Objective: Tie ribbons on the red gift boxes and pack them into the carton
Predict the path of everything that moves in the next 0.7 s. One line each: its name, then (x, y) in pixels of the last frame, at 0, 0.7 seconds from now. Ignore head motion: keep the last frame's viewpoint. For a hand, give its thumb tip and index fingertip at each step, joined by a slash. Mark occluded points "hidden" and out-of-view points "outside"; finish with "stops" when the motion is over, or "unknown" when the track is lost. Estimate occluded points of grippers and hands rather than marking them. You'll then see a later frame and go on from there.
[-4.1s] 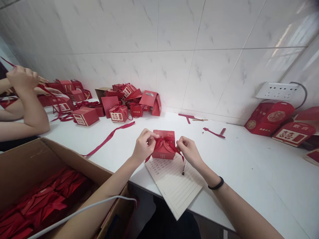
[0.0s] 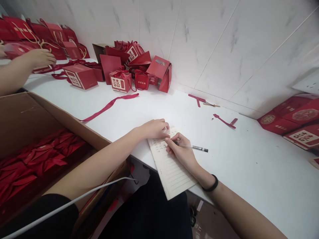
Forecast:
pen with black ends: (193, 147) (187, 142)
left hand: (168, 136)/(168, 132) (166, 143)/(170, 131)
right hand: (167, 137)/(175, 143) (168, 146)/(177, 150)

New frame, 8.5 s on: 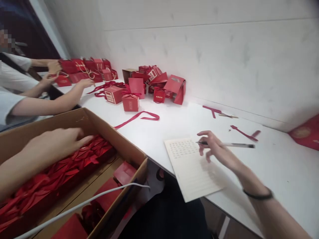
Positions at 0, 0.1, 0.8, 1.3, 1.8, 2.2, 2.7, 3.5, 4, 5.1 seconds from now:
red gift box with ribbon bow: (131, 103) (131, 103) (131, 103) (131, 103) (131, 103) (131, 103) (131, 103) (129, 103) (140, 101) (203, 128)
pen with black ends: (227, 145) (218, 146) (209, 151) (206, 151) (208, 151) (207, 151) (216, 147) (223, 144) (221, 145) (231, 141)
left hand: (104, 133)/(94, 133) (129, 129)/(123, 131) (186, 147)/(185, 142) (187, 148)/(186, 142) (187, 149)/(186, 142) (187, 148)/(186, 142) (187, 149)/(186, 142) (135, 101)/(118, 96) (143, 112)/(132, 96) (195, 129)/(192, 122)
right hand: (206, 138)/(199, 143) (203, 135)/(199, 144) (188, 146)/(196, 154) (189, 151)/(198, 155) (190, 149)/(198, 155) (190, 150)/(199, 155) (197, 143)/(206, 151) (204, 135)/(208, 147) (203, 136)/(205, 146) (225, 131)/(216, 129)

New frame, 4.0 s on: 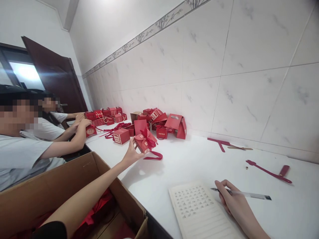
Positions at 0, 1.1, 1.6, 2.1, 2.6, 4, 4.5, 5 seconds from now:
red gift box with ribbon bow: (145, 141) (211, 170) (207, 177) (206, 178) (202, 172) stops
pen with black ends: (242, 194) (250, 188) (248, 195) (242, 201) (236, 204) (234, 203) (240, 206) (248, 212)
left hand: (147, 153)/(138, 138) (201, 172)/(196, 162) (202, 177)/(198, 157) (201, 176)/(201, 166) (199, 169)/(199, 168) stops
right hand: (214, 180)/(222, 194) (236, 174)/(227, 171) (230, 181)/(226, 178) (222, 181)/(226, 187) (216, 185)/(220, 191) (214, 186)/(221, 194) (218, 192)/(229, 200) (229, 206)/(240, 210)

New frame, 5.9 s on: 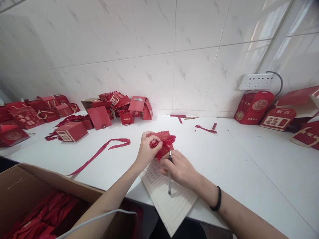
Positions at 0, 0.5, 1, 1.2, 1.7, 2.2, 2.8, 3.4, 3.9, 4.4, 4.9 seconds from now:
pen with black ends: (170, 173) (166, 173) (164, 179) (165, 180) (165, 192) (181, 152) (184, 151) (184, 152) (184, 152) (175, 160) (175, 157)
left hand: (160, 142)/(160, 143) (161, 144)/(161, 145) (160, 144)/(162, 145) (160, 145)/(161, 146) (160, 143)/(161, 144) (162, 148)/(163, 147) (157, 151)/(164, 146) (158, 141)/(156, 144) (158, 141)/(156, 145) (157, 146)/(160, 147) (159, 145)/(161, 146)
right hand: (160, 166)/(164, 166) (162, 161)/(163, 170) (161, 165)/(162, 176) (161, 166)/(162, 176) (158, 175)/(160, 185) (173, 144)/(172, 140) (173, 141)/(176, 141) (172, 142)/(177, 142) (172, 145)/(176, 143) (167, 151)/(167, 148) (169, 146)/(167, 147)

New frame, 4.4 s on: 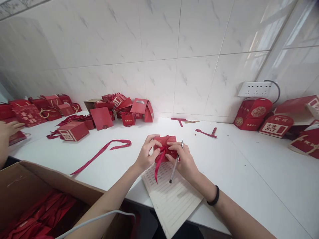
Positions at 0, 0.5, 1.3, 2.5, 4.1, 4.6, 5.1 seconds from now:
red gift box with ribbon bow: (165, 148) (166, 148) (166, 148) (166, 149) hidden hidden (135, 142)
pen with black ends: (176, 163) (176, 160) (176, 159) (176, 161) hidden hidden (158, 141)

